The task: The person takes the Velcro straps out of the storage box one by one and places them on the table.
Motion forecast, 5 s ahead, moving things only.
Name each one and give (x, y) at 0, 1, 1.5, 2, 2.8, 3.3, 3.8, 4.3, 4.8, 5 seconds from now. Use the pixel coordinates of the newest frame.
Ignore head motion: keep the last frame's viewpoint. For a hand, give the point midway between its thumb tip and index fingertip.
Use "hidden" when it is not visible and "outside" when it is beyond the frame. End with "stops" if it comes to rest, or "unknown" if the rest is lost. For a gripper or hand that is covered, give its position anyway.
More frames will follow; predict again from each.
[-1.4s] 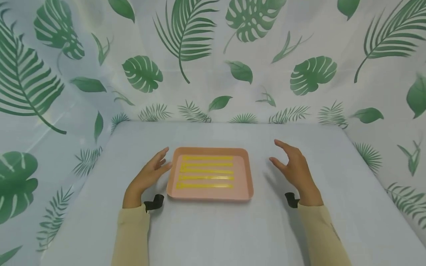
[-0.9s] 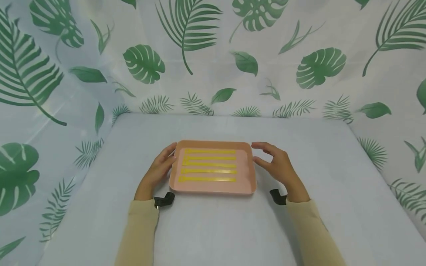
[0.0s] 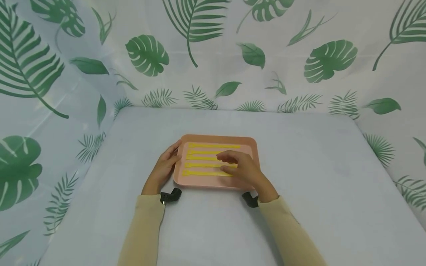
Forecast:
yellow Velcro strap: (210, 174) (210, 174) (212, 173) (213, 173) (240, 165) (275, 160) (288, 158) (286, 161) (286, 167) (286, 167)
right hand: (226, 162) (229, 171) (231, 174) (233, 173) (251, 158) (276, 152) (283, 152) (278, 155) (280, 153) (278, 147)

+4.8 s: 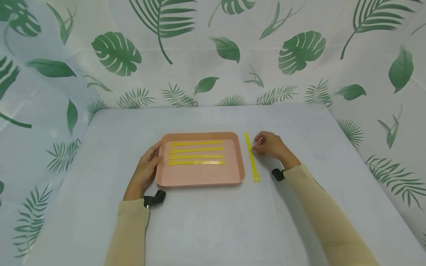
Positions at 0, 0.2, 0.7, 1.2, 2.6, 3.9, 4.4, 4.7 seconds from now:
yellow Velcro strap: (196, 163) (196, 163) (196, 163) (196, 163) (196, 163) (216, 147) (227, 136) (236, 136)
right hand: (261, 146) (259, 140) (237, 138) (216, 145) (207, 162) (221, 139) (233, 133) (242, 133)

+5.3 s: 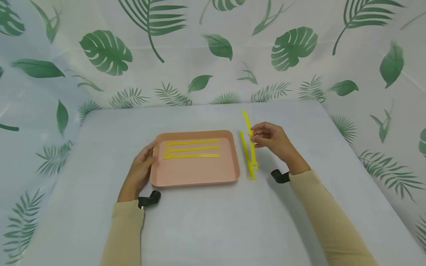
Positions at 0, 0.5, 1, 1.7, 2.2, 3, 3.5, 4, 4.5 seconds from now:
yellow Velcro strap: (252, 140) (263, 147) (264, 153) (264, 152) (252, 150) stops
right hand: (258, 135) (266, 141) (267, 147) (268, 149) (267, 139) (248, 131) (233, 129) (215, 134) (207, 141)

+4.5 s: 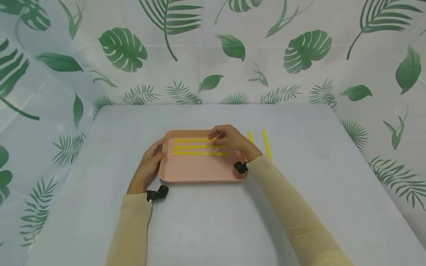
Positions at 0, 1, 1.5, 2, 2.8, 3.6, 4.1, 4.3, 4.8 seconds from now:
yellow Velcro strap: (200, 154) (198, 153) (199, 155) (203, 151) (217, 143) (224, 135) (239, 136) (246, 135) (261, 137)
right hand: (217, 140) (210, 152) (211, 153) (213, 149) (218, 136) (231, 134) (246, 132) (254, 132) (268, 132)

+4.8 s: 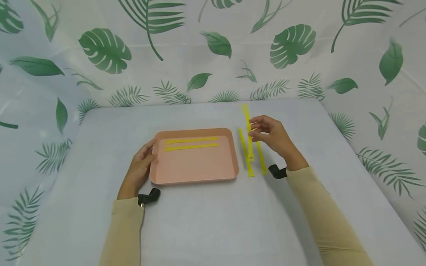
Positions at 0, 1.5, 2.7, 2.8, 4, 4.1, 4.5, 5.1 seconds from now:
yellow Velcro strap: (250, 133) (275, 148) (259, 149) stops
right hand: (256, 128) (278, 142) (278, 136) (276, 134) (249, 128) (246, 127) (235, 126) (217, 132)

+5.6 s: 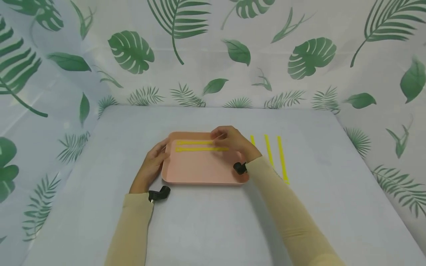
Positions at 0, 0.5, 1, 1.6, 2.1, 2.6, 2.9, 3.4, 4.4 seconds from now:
yellow Velcro strap: (202, 149) (202, 149) (201, 150) (204, 151) (212, 147) (215, 136) (222, 140) (236, 140) (262, 141)
right hand: (219, 140) (212, 144) (211, 148) (215, 149) (219, 142) (223, 137) (230, 137) (244, 134) (269, 134)

